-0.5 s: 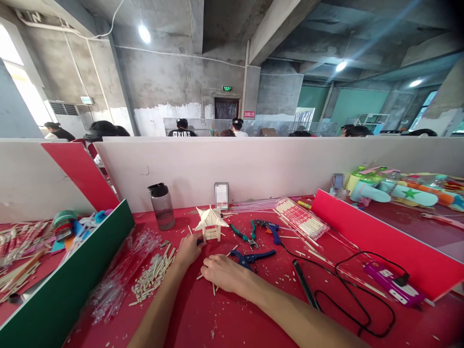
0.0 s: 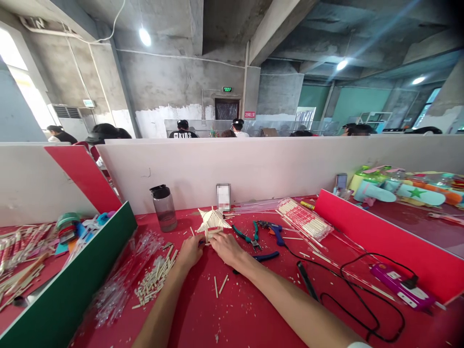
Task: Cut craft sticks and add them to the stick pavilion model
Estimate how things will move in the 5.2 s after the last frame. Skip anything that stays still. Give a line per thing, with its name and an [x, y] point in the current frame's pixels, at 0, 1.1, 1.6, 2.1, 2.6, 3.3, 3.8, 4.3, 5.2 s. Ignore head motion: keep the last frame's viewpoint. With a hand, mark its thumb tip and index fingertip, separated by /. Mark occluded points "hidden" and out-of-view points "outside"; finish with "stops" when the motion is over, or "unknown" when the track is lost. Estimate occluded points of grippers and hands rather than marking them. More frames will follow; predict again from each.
stick pavilion model: [213, 223] [213, 223] [212, 225] [214, 220] [216, 220] [207, 227] [208, 228] [212, 226] [229, 208]
blue utility knife: hidden [200, 245] [199, 245] [196, 251] [193, 258] stops
left hand: [201, 245]/[208, 243] [199, 245]/[207, 242] [206, 243]/[210, 238] [206, 237]/[210, 232] [201, 233]/[202, 230] [211, 236]/[212, 231] unknown
right hand: [216, 244]/[212, 244] [215, 254]/[216, 258] [222, 233]/[222, 229] [220, 226]/[220, 226] [223, 226]/[222, 226] [215, 238]/[216, 238] [217, 237]/[217, 237] [221, 234]/[221, 235] [235, 218]/[234, 218]

